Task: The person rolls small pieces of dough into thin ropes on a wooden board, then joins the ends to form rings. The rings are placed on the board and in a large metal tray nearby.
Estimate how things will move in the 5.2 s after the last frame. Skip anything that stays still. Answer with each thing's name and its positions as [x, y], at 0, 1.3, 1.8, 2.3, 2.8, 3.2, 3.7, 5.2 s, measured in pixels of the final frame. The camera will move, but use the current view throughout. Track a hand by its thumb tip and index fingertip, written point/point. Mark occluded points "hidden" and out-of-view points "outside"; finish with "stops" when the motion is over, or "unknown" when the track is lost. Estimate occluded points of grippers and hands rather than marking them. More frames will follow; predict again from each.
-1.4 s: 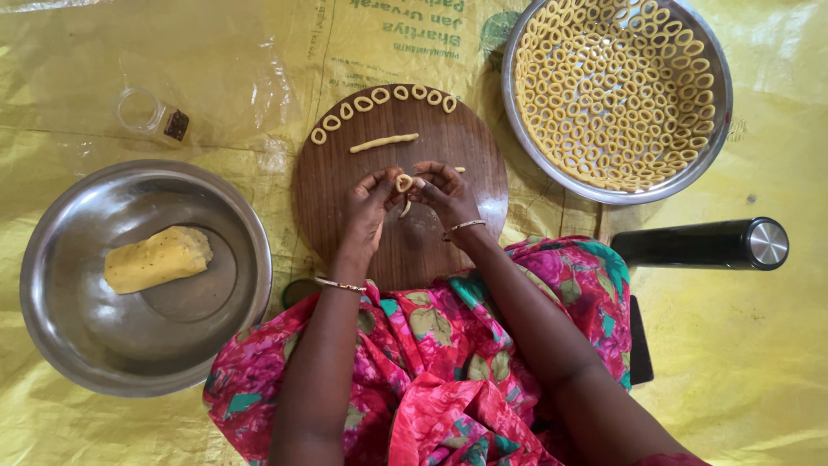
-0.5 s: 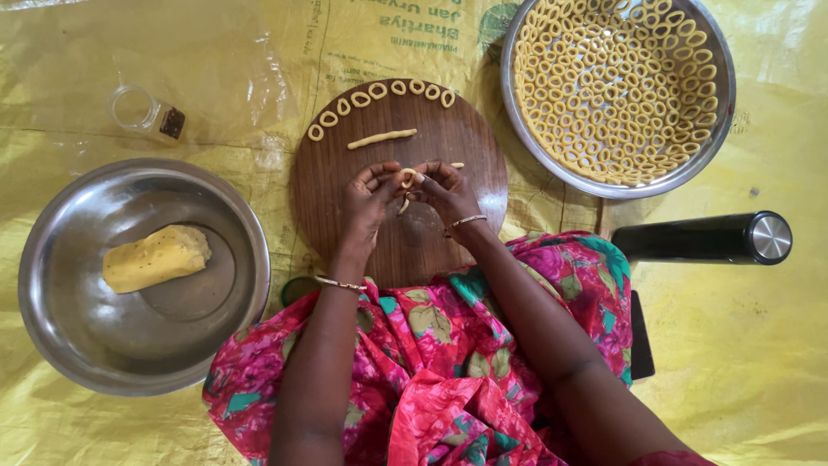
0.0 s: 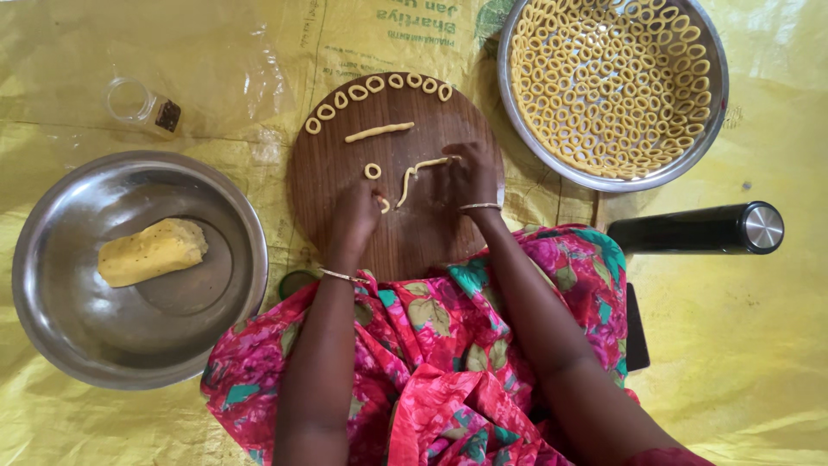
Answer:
small dough ring: [383, 205] [383, 182] [462, 108] [458, 95] stops
short dough piece: [435, 162] [414, 197] stops
left hand: [381, 195]/[383, 195] [386, 180]/[376, 166] [382, 170]/[376, 160] [370, 157]/[368, 151] [362, 153]/[361, 146] stops
right hand: [454, 163]/[449, 152] [412, 185]/[408, 172] [463, 108]/[470, 108] [464, 98]/[467, 95] [472, 99]/[472, 92] [469, 108]/[469, 99] [472, 111]/[479, 106] [469, 106]/[479, 86]

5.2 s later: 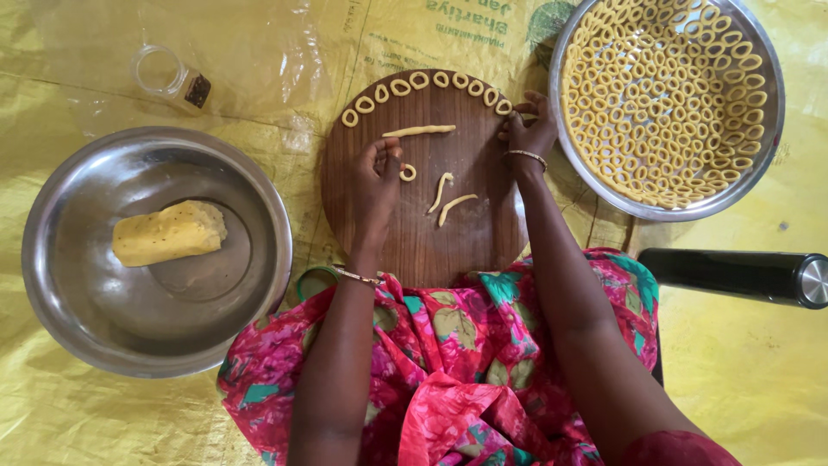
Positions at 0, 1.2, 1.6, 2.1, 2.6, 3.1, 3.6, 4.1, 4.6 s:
small dough ring: [408, 172] [516, 128] [512, 119] stops
short dough piece: [453, 203] [453, 203] [453, 203] [453, 203] [458, 194] [463, 185] [469, 176] [443, 180] [466, 176]
left hand: [398, 150]/[398, 144] [392, 149]/[391, 142] [396, 150]/[395, 143] [393, 149]/[393, 141] [377, 150]/[378, 141] [376, 157]/[377, 148] [379, 150]/[379, 141] stops
right hand: [513, 114]/[526, 94] [521, 128]/[530, 124] [523, 120]/[528, 116] [498, 160]/[493, 146] [454, 195]/[443, 178] [429, 214]/[430, 190] [473, 175]/[470, 164] [444, 181]/[448, 175] [466, 174]/[474, 175]

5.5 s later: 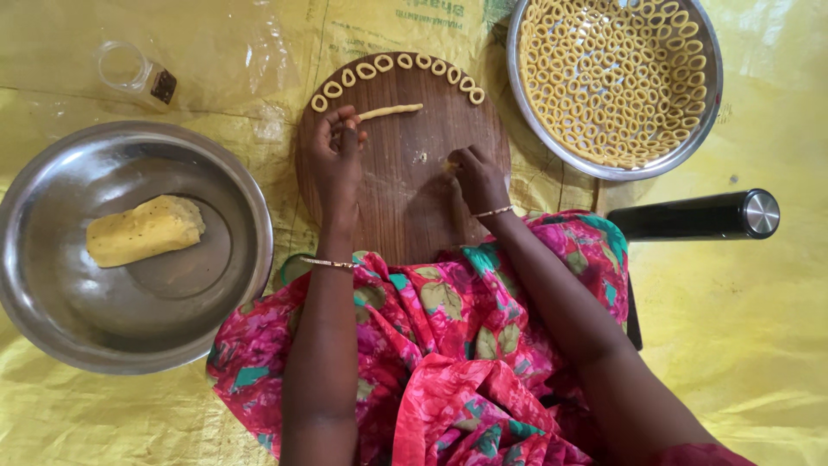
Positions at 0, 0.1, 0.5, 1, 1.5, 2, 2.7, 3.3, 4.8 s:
short dough piece: [449, 166] [442, 167] hidden hidden hidden [432, 194] stops
green plastic lid: [296, 268] [296, 268] [296, 268] [296, 268] [296, 268] [296, 268] hidden hidden [407, 168]
left hand: [352, 120]/[351, 112] [351, 120]/[350, 112] [356, 123]/[355, 113] [356, 121]/[355, 112] [353, 122]/[353, 113] [367, 128]/[366, 120] [288, 159]/[265, 157] [335, 243]/[310, 222] [407, 171]/[396, 141]
right hand: [456, 171]/[452, 162] [450, 175]/[445, 163] [420, 219]/[434, 174] [416, 231]/[425, 180] [391, 168]/[411, 117] [445, 179]/[442, 166] [458, 163]/[454, 165] [454, 174]/[447, 169] [446, 182]/[435, 167]

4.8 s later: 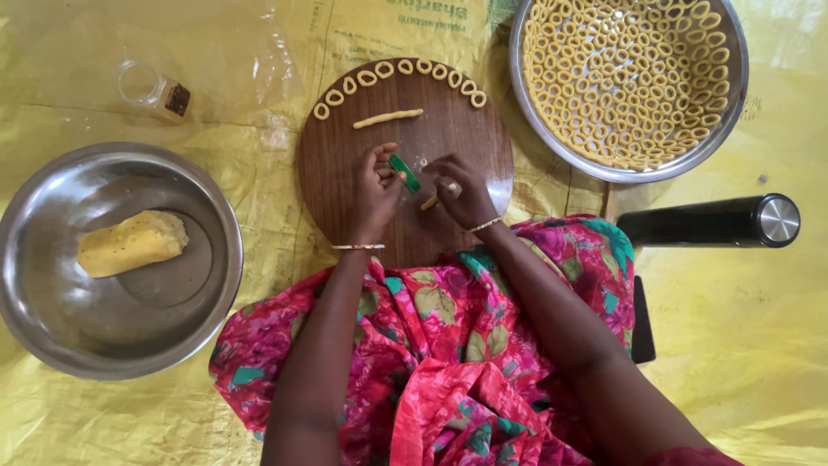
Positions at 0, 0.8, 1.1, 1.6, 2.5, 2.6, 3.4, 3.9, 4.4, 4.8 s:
long dough rope: [388, 116] [388, 116] [388, 116] [388, 116] [388, 116] [388, 116] [396, 140] [348, 167] [351, 151] [351, 145]
green plastic lid: [404, 172] [386, 167] [391, 166] [423, 143] [428, 119] [429, 113] [426, 102] [409, 152] [402, 140] [397, 109]
left hand: [404, 176]/[393, 146] [391, 167]/[374, 141] [395, 167]/[377, 139] [402, 166]/[388, 147] [367, 154]/[359, 142] [365, 153]/[358, 141] [380, 153]/[370, 137] [348, 169]/[339, 161] [353, 154]/[344, 144] [354, 146]/[346, 138]
right hand: [441, 186]/[429, 172] [429, 190]/[424, 174] [437, 177]/[432, 166] [440, 153]/[431, 127] [446, 135]/[438, 115] [443, 130]/[440, 112] [437, 106]/[441, 99] [424, 162]/[418, 141] [426, 149]/[414, 131] [419, 117]/[411, 98]

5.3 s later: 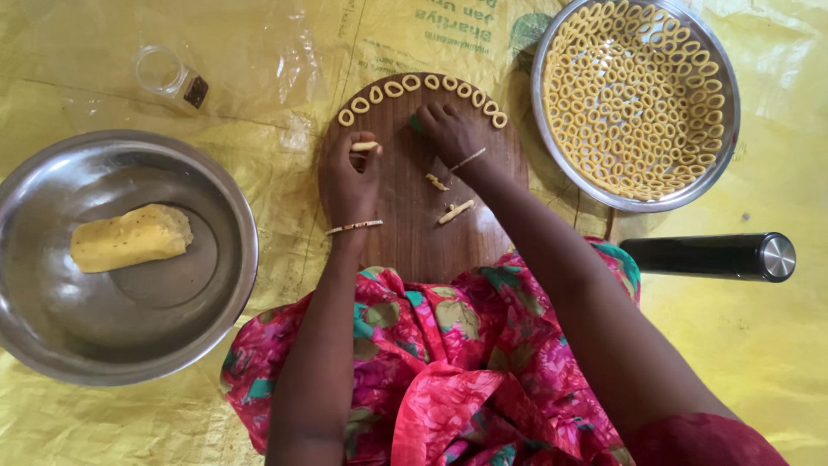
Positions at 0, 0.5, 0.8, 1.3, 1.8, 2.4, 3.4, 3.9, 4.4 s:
green plastic lid: [417, 122] [422, 126] [411, 184] [405, 180] [463, 159] [445, 190] [478, 176] [457, 179] [458, 179]
left hand: [379, 148]/[371, 139] [375, 143]/[366, 136] [381, 130]/[371, 123] [377, 133]/[367, 125] [374, 139]/[365, 131] [382, 133]/[373, 126] [387, 140]/[378, 133] stops
right hand: [431, 130]/[422, 111] [435, 136]/[427, 124] [434, 189]/[417, 175] [427, 187]/[409, 171] [477, 158]/[464, 146] [452, 202]/[448, 178] [478, 187]/[478, 170] [464, 187]/[468, 174] [462, 184]/[465, 168]

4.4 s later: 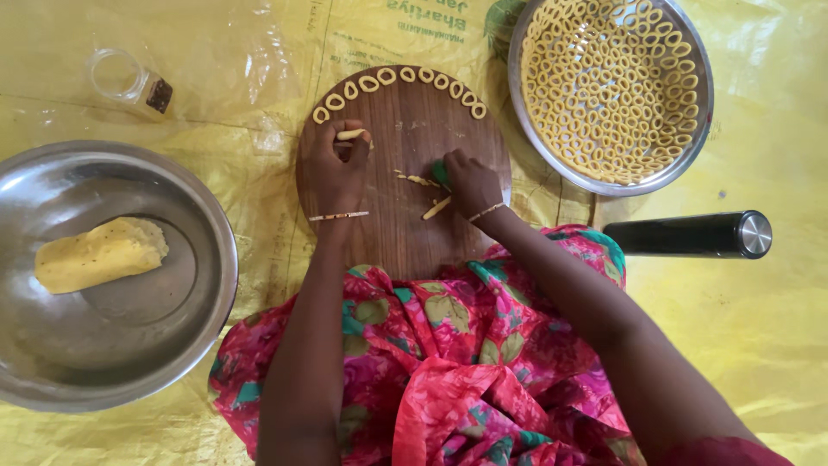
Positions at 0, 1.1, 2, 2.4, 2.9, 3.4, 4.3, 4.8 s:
green plastic lid: [441, 172] [396, 151] [388, 129] [389, 152] [391, 191] [399, 202] [422, 140] [436, 147]
right hand: [446, 177]/[448, 161] [407, 152]/[409, 126] [397, 137]/[397, 118] [391, 150]/[391, 131] [400, 193]/[389, 176] [404, 207]/[397, 187] [432, 150]/[428, 129] [442, 157]/[442, 136]

